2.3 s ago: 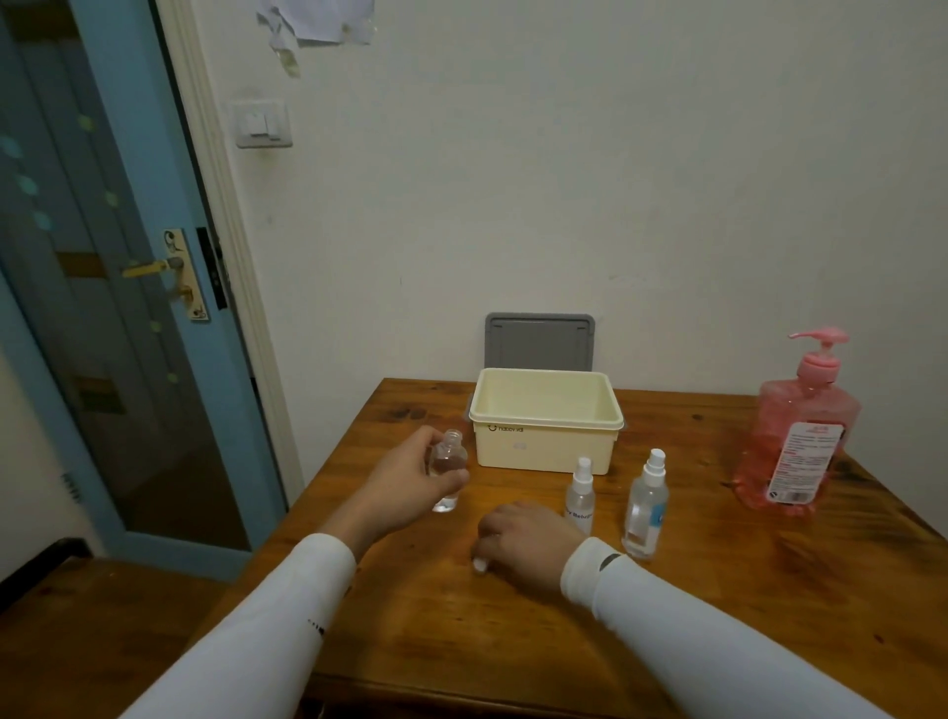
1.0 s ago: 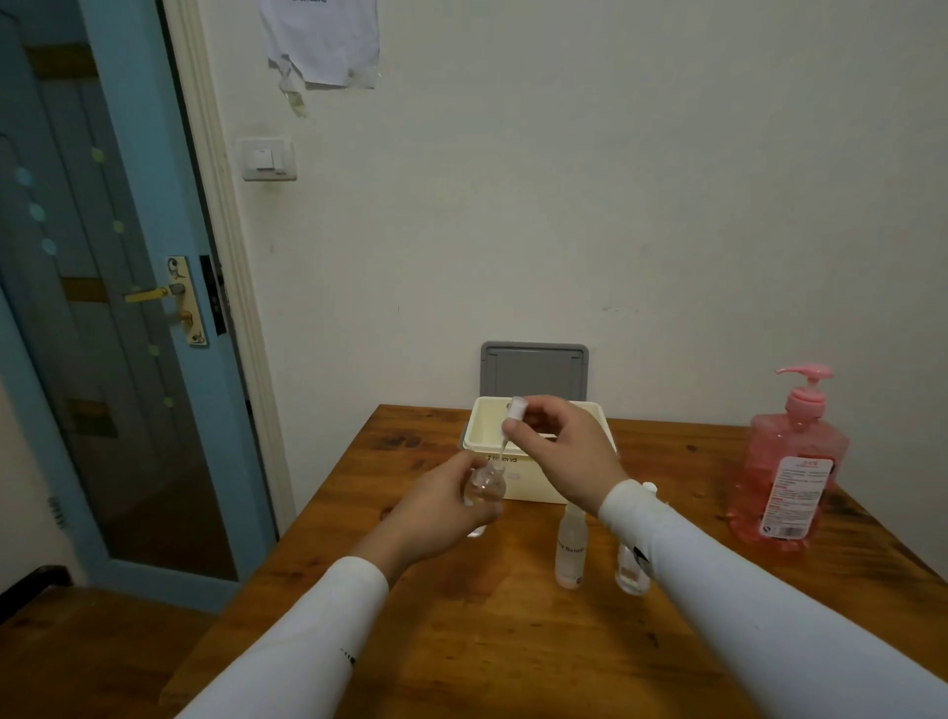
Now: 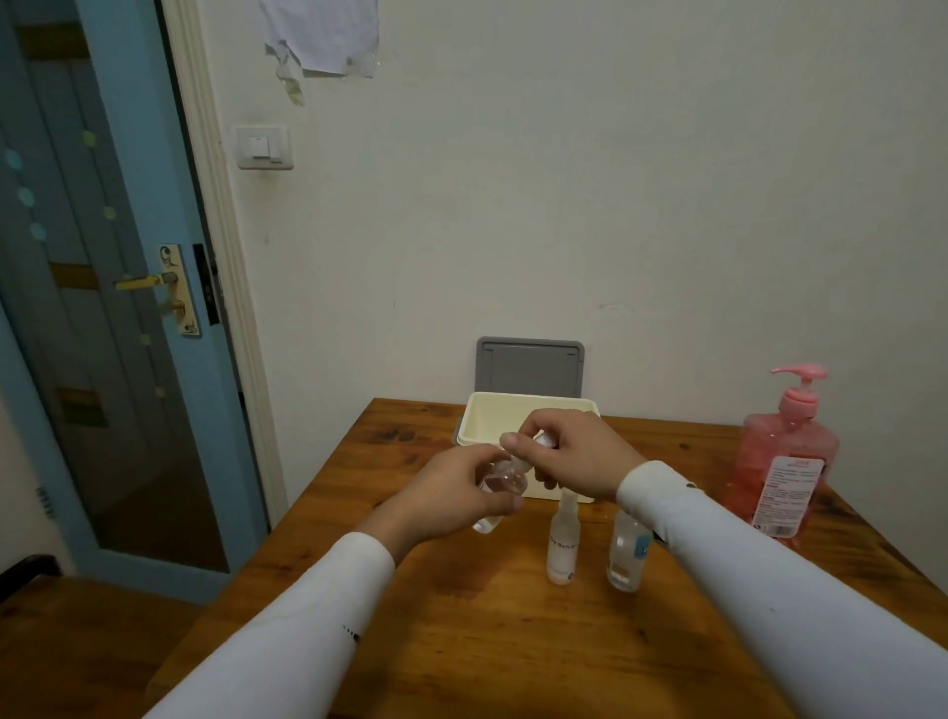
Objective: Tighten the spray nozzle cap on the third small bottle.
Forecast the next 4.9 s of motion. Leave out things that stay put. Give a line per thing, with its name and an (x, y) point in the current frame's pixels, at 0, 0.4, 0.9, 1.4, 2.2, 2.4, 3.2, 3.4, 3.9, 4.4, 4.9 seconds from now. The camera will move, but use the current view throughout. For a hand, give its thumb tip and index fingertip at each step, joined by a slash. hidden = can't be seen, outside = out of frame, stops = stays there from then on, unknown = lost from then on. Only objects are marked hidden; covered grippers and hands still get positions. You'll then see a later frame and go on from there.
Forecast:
clear unlabeled small bottle: (501, 489) (503, 493) (502, 493) (499, 492) (508, 489) (512, 485) (507, 485) (505, 485) (506, 481) (521, 476) (528, 469)
white spray nozzle cap: (536, 443) (542, 445) (539, 450) (534, 455) (547, 447) (543, 452) (546, 449) (540, 447) (541, 453) (532, 412) (531, 402)
left hand: (522, 498)/(521, 454) (527, 503)/(529, 453) (525, 503)/(525, 456) (523, 505)/(525, 463) (532, 500)/(532, 457) (535, 501)/(532, 464) (531, 499)/(526, 456) (529, 499)/(526, 457) (525, 495)/(522, 454) (540, 468)/(544, 450) (544, 452)/(544, 440)
right hand: (504, 436)/(513, 444) (506, 446)/(518, 447) (513, 457)/(523, 458) (511, 461)/(524, 464) (512, 444)/(527, 451) (512, 425)/(531, 456) (513, 443)/(531, 460) (511, 447)/(520, 446) (514, 458)/(520, 454) (519, 421)/(503, 409) (520, 404)/(508, 412)

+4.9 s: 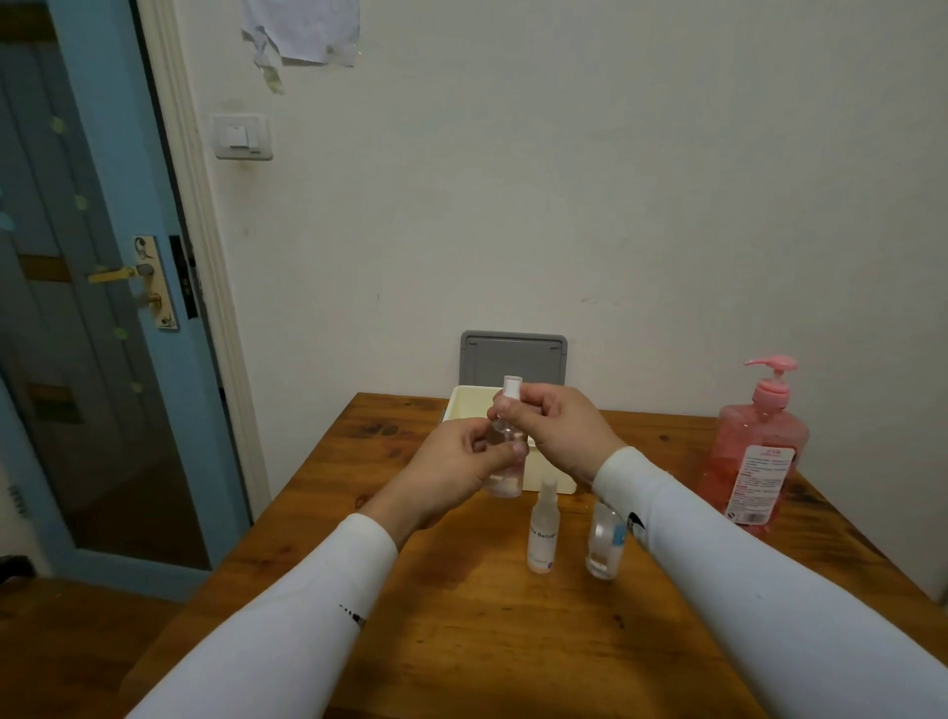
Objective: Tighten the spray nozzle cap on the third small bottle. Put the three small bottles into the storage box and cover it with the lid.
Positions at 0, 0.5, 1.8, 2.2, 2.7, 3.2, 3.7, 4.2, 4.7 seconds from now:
clear unlabeled small bottle: (508, 460) (507, 448) (524, 415) (541, 401) (554, 437) (566, 445) stops
white spray nozzle cap: (511, 393) (517, 384) (524, 370) (538, 364) (551, 417) hidden hidden hidden (559, 433)
left hand: (523, 443)/(523, 431) (526, 431)/(524, 423) (542, 401)/(521, 388) (554, 386)/(537, 382) (563, 434)/(545, 430) (569, 441)/(557, 443) (562, 436)/(556, 442) (554, 427)/(551, 436) (546, 403)/(551, 399)
right hand: (499, 395)/(489, 403) (505, 388)/(489, 400) (573, 341)/(563, 360) (617, 360)/(617, 361) (616, 380)/(615, 382) (620, 388)/(616, 391) (622, 393)/(618, 397) (624, 394)/(621, 397) (626, 398)/(629, 398)

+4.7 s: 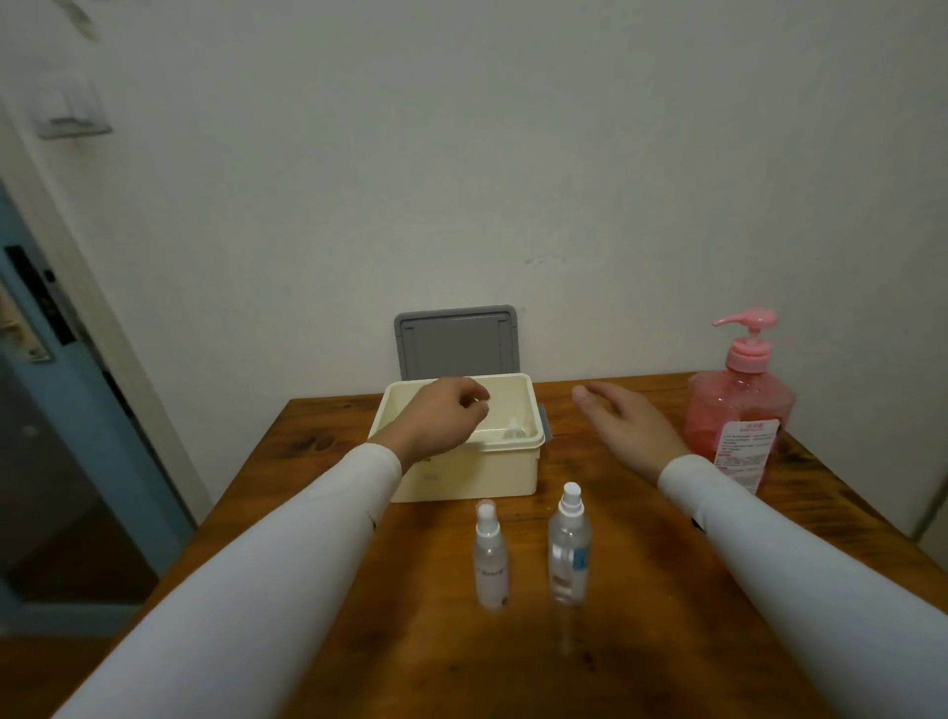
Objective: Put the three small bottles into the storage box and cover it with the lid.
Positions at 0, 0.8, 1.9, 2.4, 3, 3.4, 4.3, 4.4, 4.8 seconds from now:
small spray bottle with white label: (490, 557) (489, 563) (483, 410) (493, 430) (498, 440) (489, 437) stops
left hand: (481, 402)/(489, 393) (506, 585)/(506, 535) (494, 407)/(483, 403) (495, 439)/(484, 440) (496, 438)/(486, 443) (489, 410)/(480, 417) (568, 565)/(550, 485) (586, 585)/(557, 498) (584, 566)/(569, 514)
right hand: (575, 386)/(583, 379) (587, 401)/(595, 386) (569, 385)/(580, 376) (561, 388)/(569, 380) (563, 393)/(571, 386) (563, 389)/(573, 382) (590, 401)/(597, 387) (594, 410)/(600, 393) (602, 420)/(609, 402)

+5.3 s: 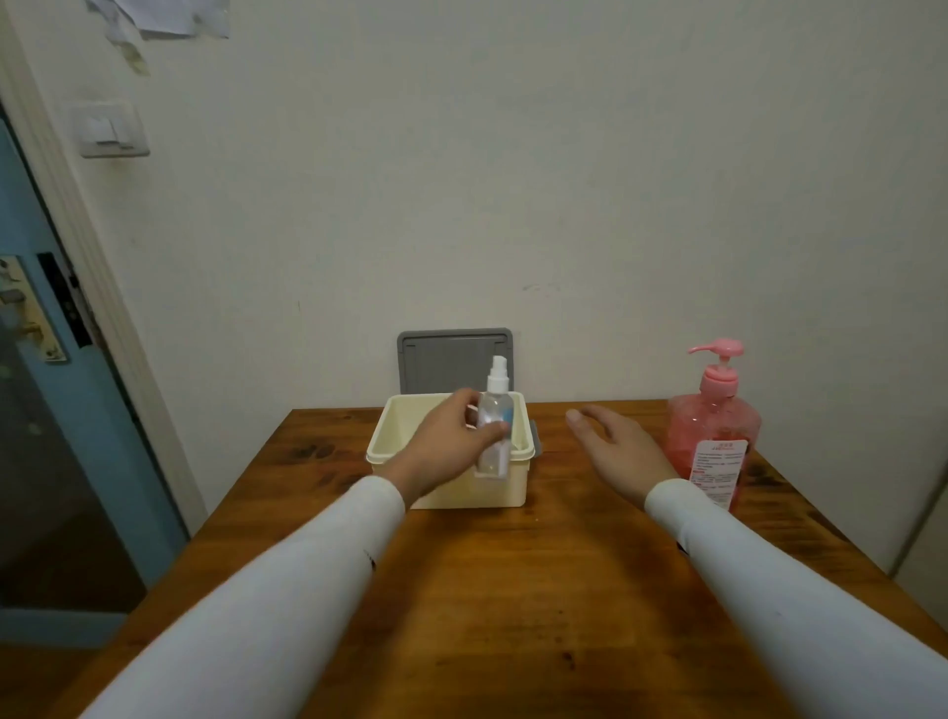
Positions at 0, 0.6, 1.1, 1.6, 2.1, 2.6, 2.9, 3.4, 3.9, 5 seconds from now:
small spray bottle with blue label: (495, 421) (459, 426) (466, 445) (464, 446) (459, 451) (459, 451) (459, 451) (459, 451) (459, 451) hidden
gray plastic lid: (456, 368) (456, 368) (456, 368) (456, 368) (456, 368) (456, 368) (456, 368) (456, 361) (447, 324) (451, 417)
left hand: (510, 423)/(496, 404) (472, 426)/(456, 428) (476, 449)/(456, 451) (474, 447)/(454, 452) (451, 367)/(441, 380) (405, 350)/(386, 348) (407, 360)/(392, 360) (413, 369)/(409, 364) (393, 319)/(394, 320) (396, 404)/(398, 412)
right hand: (571, 410)/(580, 401) (559, 396)/(570, 390) (552, 403)/(561, 398) (550, 403)/(561, 398) (543, 382)/(552, 379) (516, 351)/(528, 352) (506, 350)/(523, 353) (496, 349)/(509, 354) (500, 309)/(503, 316) (503, 396)/(505, 403)

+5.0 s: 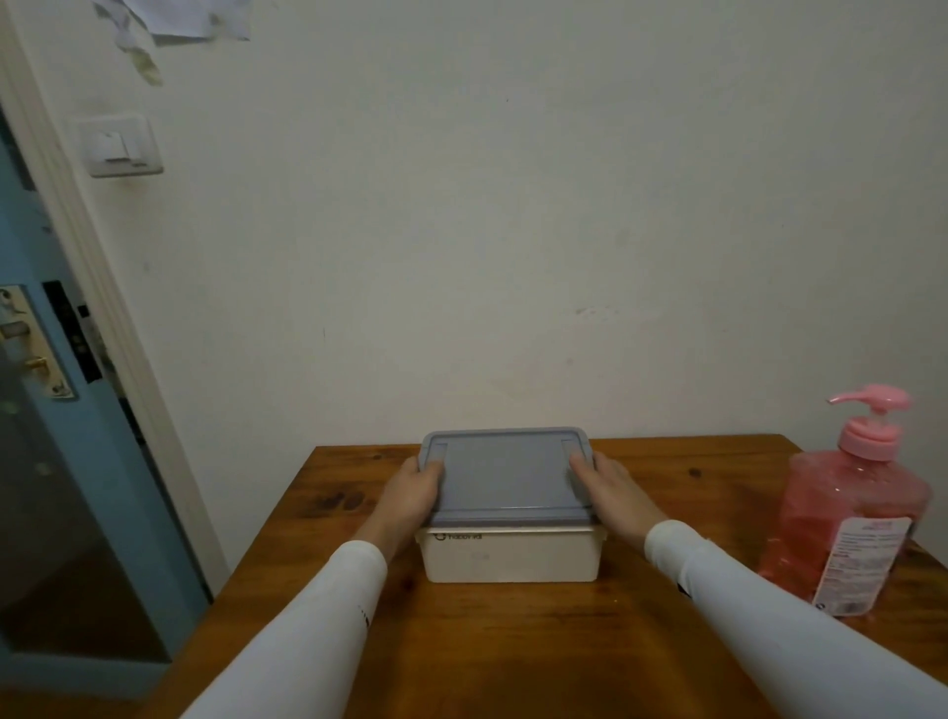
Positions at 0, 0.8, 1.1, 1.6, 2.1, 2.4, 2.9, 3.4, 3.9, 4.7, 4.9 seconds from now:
gray plastic lid: (507, 474) (509, 477) (509, 482) (510, 482) (510, 480) (510, 480) (509, 479) (509, 480) (509, 480) (515, 457) (515, 441)
cream plastic storage box: (511, 534) (511, 534) (511, 534) (511, 534) (511, 534) (511, 534) (511, 534) (511, 534) (511, 534) (517, 512) (517, 493)
left hand: (440, 457)/(440, 464) (449, 471)/(427, 458) (462, 458)/(442, 433) (474, 463)/(456, 440) (461, 455)/(425, 442) (451, 469)/(436, 492) (442, 480)/(432, 482) (445, 467)/(416, 469) (457, 468)/(438, 455) (494, 493)/(463, 439) (494, 472)/(464, 427)
right hand: (571, 449)/(568, 453) (577, 480)/(579, 474) (552, 457)/(573, 424) (541, 463)/(565, 432) (542, 466)/(573, 438) (550, 474)/(583, 491) (558, 476)/(586, 476) (568, 472)/(589, 472) (553, 474)/(582, 445) (538, 508)/(568, 444) (537, 486)/(565, 429)

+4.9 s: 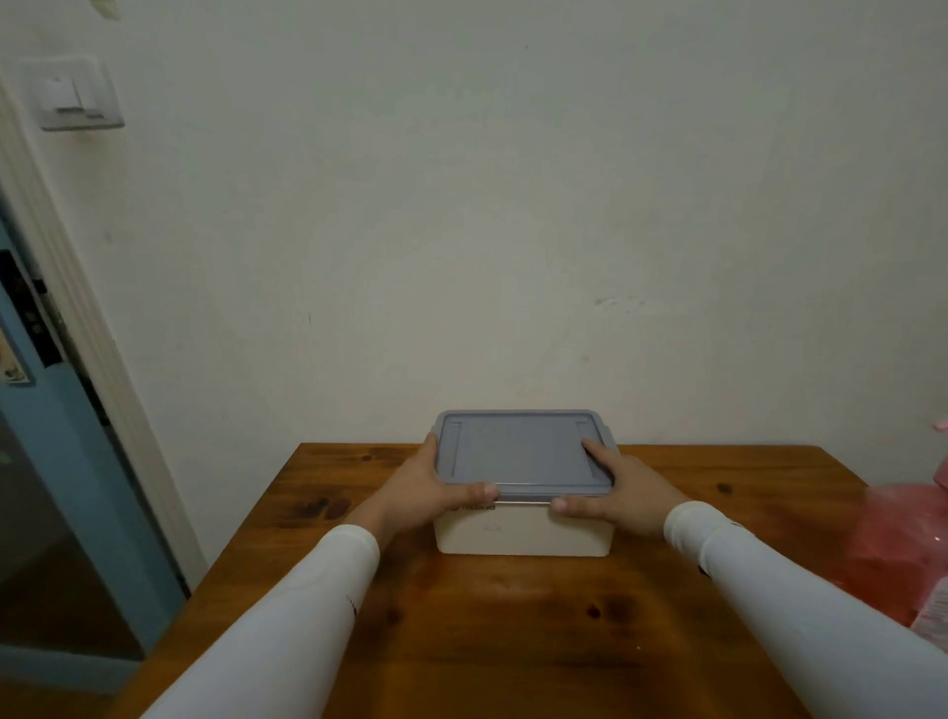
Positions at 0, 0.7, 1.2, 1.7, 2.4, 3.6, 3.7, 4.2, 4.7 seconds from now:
gray plastic lid: (523, 451) (522, 420) stops
cream plastic storage box: (523, 508) (522, 468) stops
pink pump bottle: (904, 546) (904, 546) (904, 546) (904, 546) (904, 546) (914, 562) (909, 559) (748, 446) (637, 393)
left hand: (498, 488)/(464, 432) (500, 447)/(471, 408) (506, 445)/(473, 406) (489, 414)/(450, 378) (618, 454)/(541, 386) (693, 517)/(629, 459) (687, 514)/(625, 458) (601, 438)/(557, 403) (534, 400)/(506, 377)
right hand: (548, 507)/(580, 436) (543, 460)/(572, 406) (543, 457)/(576, 406) (576, 426)/(599, 393) (861, 436)/(855, 362) (872, 581)/outside (862, 569)/outside (701, 451)/(795, 400) (604, 396)/(668, 362)

